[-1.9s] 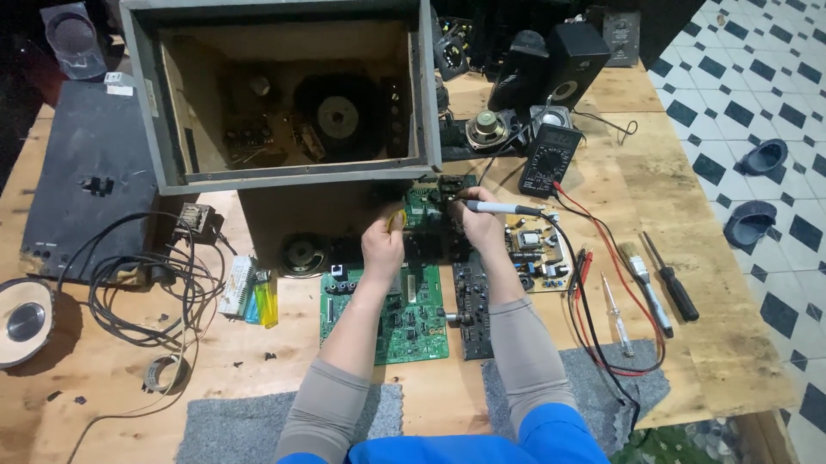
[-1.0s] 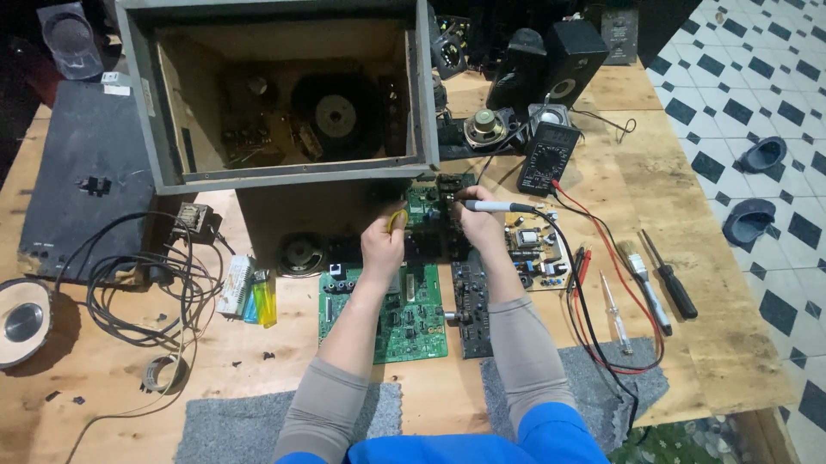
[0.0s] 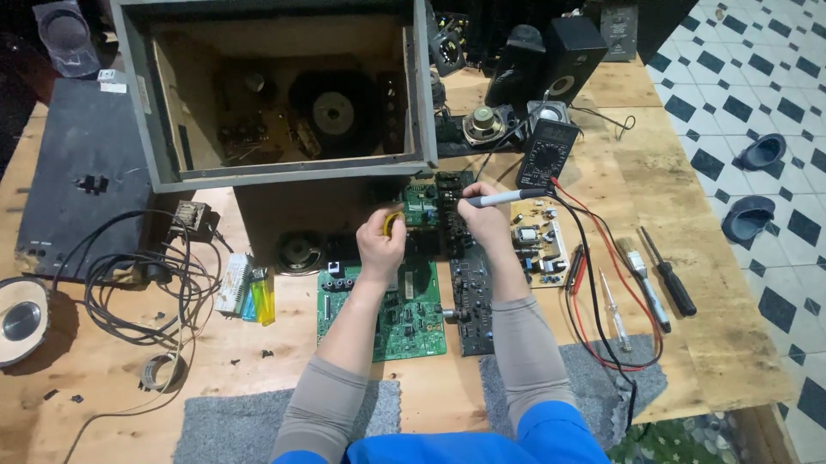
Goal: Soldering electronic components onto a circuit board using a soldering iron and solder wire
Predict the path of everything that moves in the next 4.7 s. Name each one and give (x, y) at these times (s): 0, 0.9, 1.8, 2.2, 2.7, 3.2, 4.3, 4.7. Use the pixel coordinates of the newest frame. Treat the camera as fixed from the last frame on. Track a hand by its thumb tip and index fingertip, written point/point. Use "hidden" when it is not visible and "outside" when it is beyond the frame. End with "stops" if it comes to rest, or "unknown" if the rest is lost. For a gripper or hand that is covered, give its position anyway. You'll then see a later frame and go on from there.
white-handled soldering iron: (490, 200) (490, 201) (476, 210) (466, 213) (451, 221) (434, 232) (406, 248) (406, 248)
yellow solder wire spool: (390, 222) (396, 225) (374, 219) (342, 234) (359, 237) (315, 236) (276, 243) (275, 244)
left hand: (400, 222)/(406, 209) (406, 223)/(411, 210) (382, 218)/(391, 207) (347, 231)/(351, 218) (366, 232)/(370, 224) (325, 236)/(330, 222) (284, 236)/(282, 222) (284, 237)/(281, 224)
right hand: (458, 206)/(462, 198) (460, 204)/(461, 196) (448, 218)/(449, 211) (435, 220)/(437, 212) (422, 226)/(420, 217) (396, 236)/(397, 225) (375, 252)/(375, 235) (375, 253)/(375, 236)

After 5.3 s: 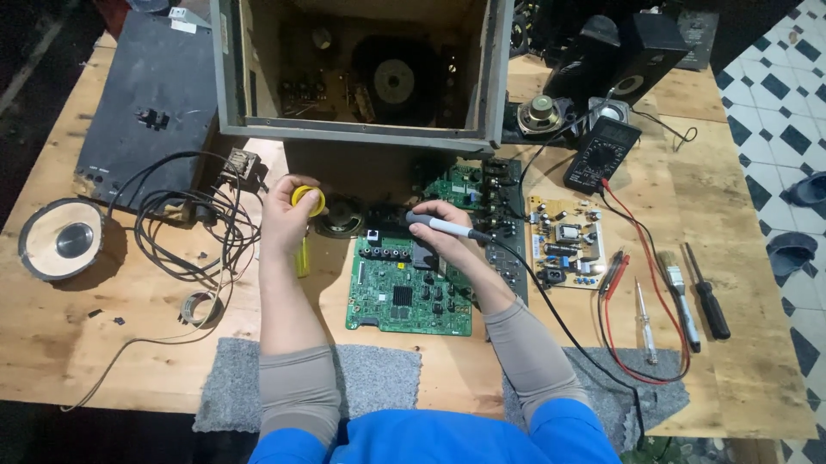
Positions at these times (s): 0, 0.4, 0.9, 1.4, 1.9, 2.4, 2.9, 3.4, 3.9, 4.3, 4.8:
yellow solder wire spool: (307, 200) (310, 201) (311, 200) (314, 198) (326, 199) (328, 199) (325, 199) (319, 201) (318, 199) (325, 198) (328, 199)
left hand: (313, 193)/(311, 181) (318, 195)/(316, 182) (322, 194)/(319, 181) (322, 192)/(319, 178) (337, 195)/(336, 182) (339, 197)/(337, 183) (337, 196)/(336, 184) (332, 199)/(333, 185) (332, 199)/(334, 184) (337, 200)/(341, 185) (339, 200)/(344, 186)

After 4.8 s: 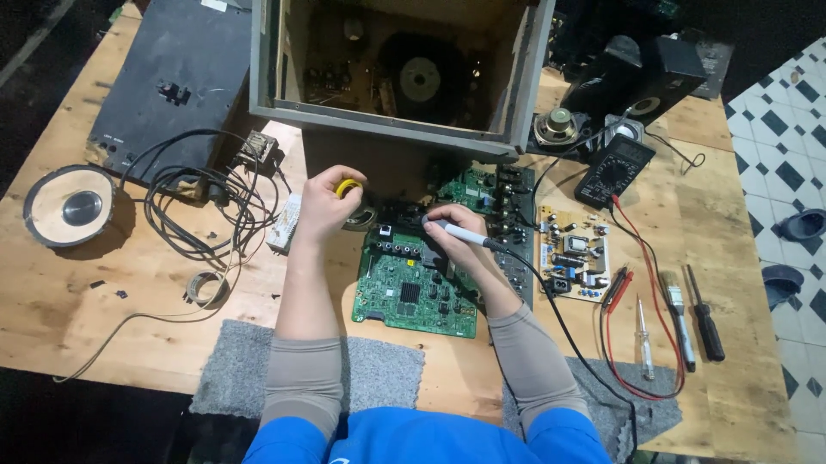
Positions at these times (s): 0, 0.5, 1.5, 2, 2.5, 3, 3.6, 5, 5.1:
white-handled soldering iron: (457, 231) (465, 228) (468, 227) (470, 225) (474, 223) (475, 223) (457, 236) (466, 231) (466, 232)
right hand: (426, 226)/(428, 219) (431, 222)/(432, 216) (433, 224)/(438, 215) (437, 219)/(440, 214) (441, 215)/(444, 211) (443, 213)/(445, 208) (430, 222)/(431, 222) (440, 219)/(440, 221) (440, 220)/(440, 221)

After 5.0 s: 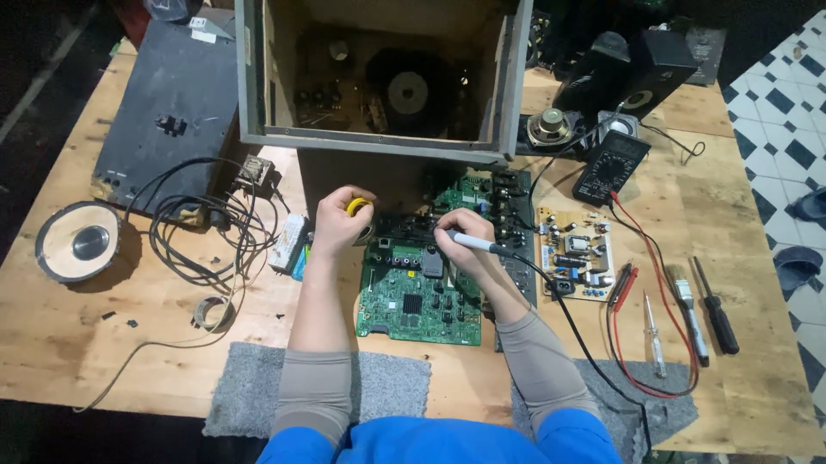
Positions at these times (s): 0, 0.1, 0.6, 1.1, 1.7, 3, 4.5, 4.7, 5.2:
yellow solder wire spool: (357, 206) (359, 207) (353, 202) (360, 203) (363, 206) (377, 209) (353, 208) (345, 207) (343, 208)
left hand: (371, 210)/(375, 199) (371, 210)/(376, 199) (367, 206)/(369, 195) (371, 208)/(375, 198) (372, 208)/(376, 196) (388, 212)/(394, 202) (365, 207)/(371, 200) (357, 207)/(363, 200) (353, 209)/(360, 201)
right hand: (440, 229)/(439, 231) (439, 230)/(440, 231) (444, 225)/(444, 227) (442, 225)/(440, 226) (441, 225)/(440, 227) (452, 227)/(451, 225) (429, 238)/(431, 236) stops

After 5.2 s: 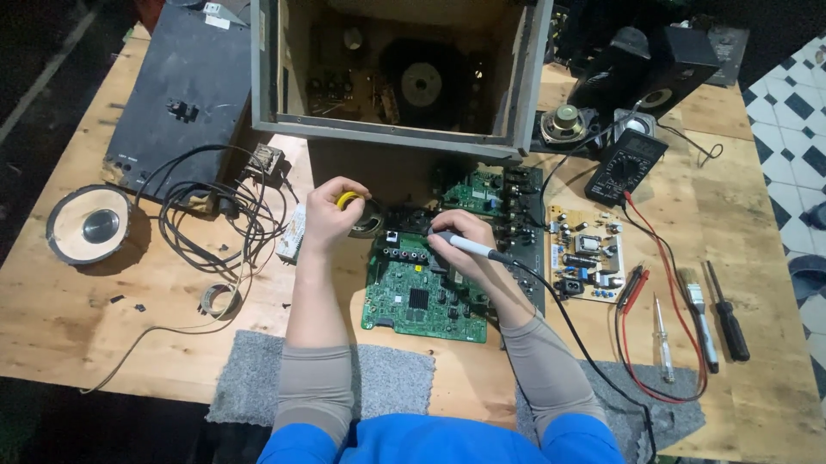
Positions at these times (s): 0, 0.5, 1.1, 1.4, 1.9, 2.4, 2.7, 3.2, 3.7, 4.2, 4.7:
white-handled soldering iron: (463, 244) (460, 246) (474, 240) (473, 240) (470, 241) (481, 238) (483, 236) (493, 232) (491, 233) (489, 233) (512, 225)
yellow solder wire spool: (348, 200) (349, 200) (355, 202) (368, 204) (366, 203) (379, 204) (377, 204) (382, 203) stops
left hand: (359, 201)/(366, 193) (361, 201)/(368, 192) (371, 204)/(377, 195) (379, 207)/(385, 198) (378, 206)/(385, 197) (390, 209)/(398, 199) (391, 208)/(399, 199) (394, 207)/(402, 197) (401, 209)/(408, 201) stops
right hand: (430, 237)/(433, 230) (427, 241)/(430, 232) (442, 235)/(444, 232) (441, 235)/(443, 233) (439, 237)/(442, 233) (452, 235)/(451, 234) (454, 233)/(452, 231) (463, 231)/(462, 229) (461, 231)/(461, 230) (460, 230)/(460, 227) (477, 222)/(480, 219)

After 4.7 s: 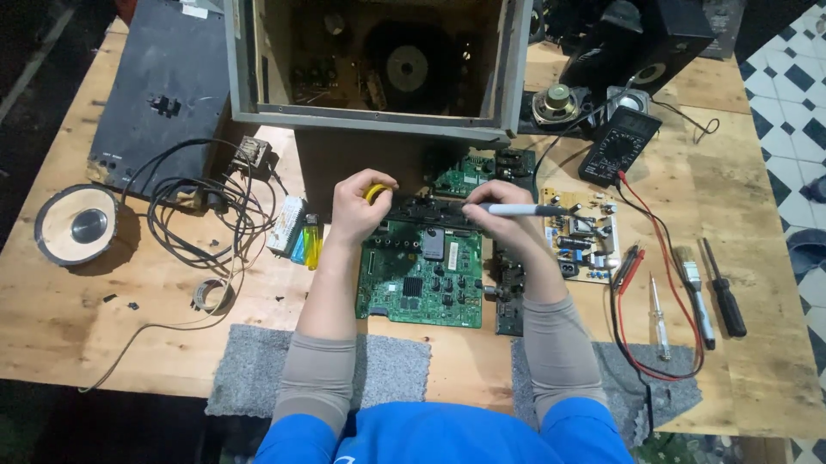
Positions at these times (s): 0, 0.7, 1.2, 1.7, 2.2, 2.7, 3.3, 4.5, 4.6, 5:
yellow solder wire spool: (377, 192) (390, 197) (393, 197) (387, 191) (391, 193) (389, 190) (387, 190) (391, 195) stops
left hand: (392, 192)/(398, 183) (405, 197)/(408, 189) (407, 197)/(410, 191) (403, 192)/(406, 186) (408, 194)/(411, 187) (406, 191)/(407, 184) (404, 189)/(406, 183) (407, 194)/(410, 188) stops

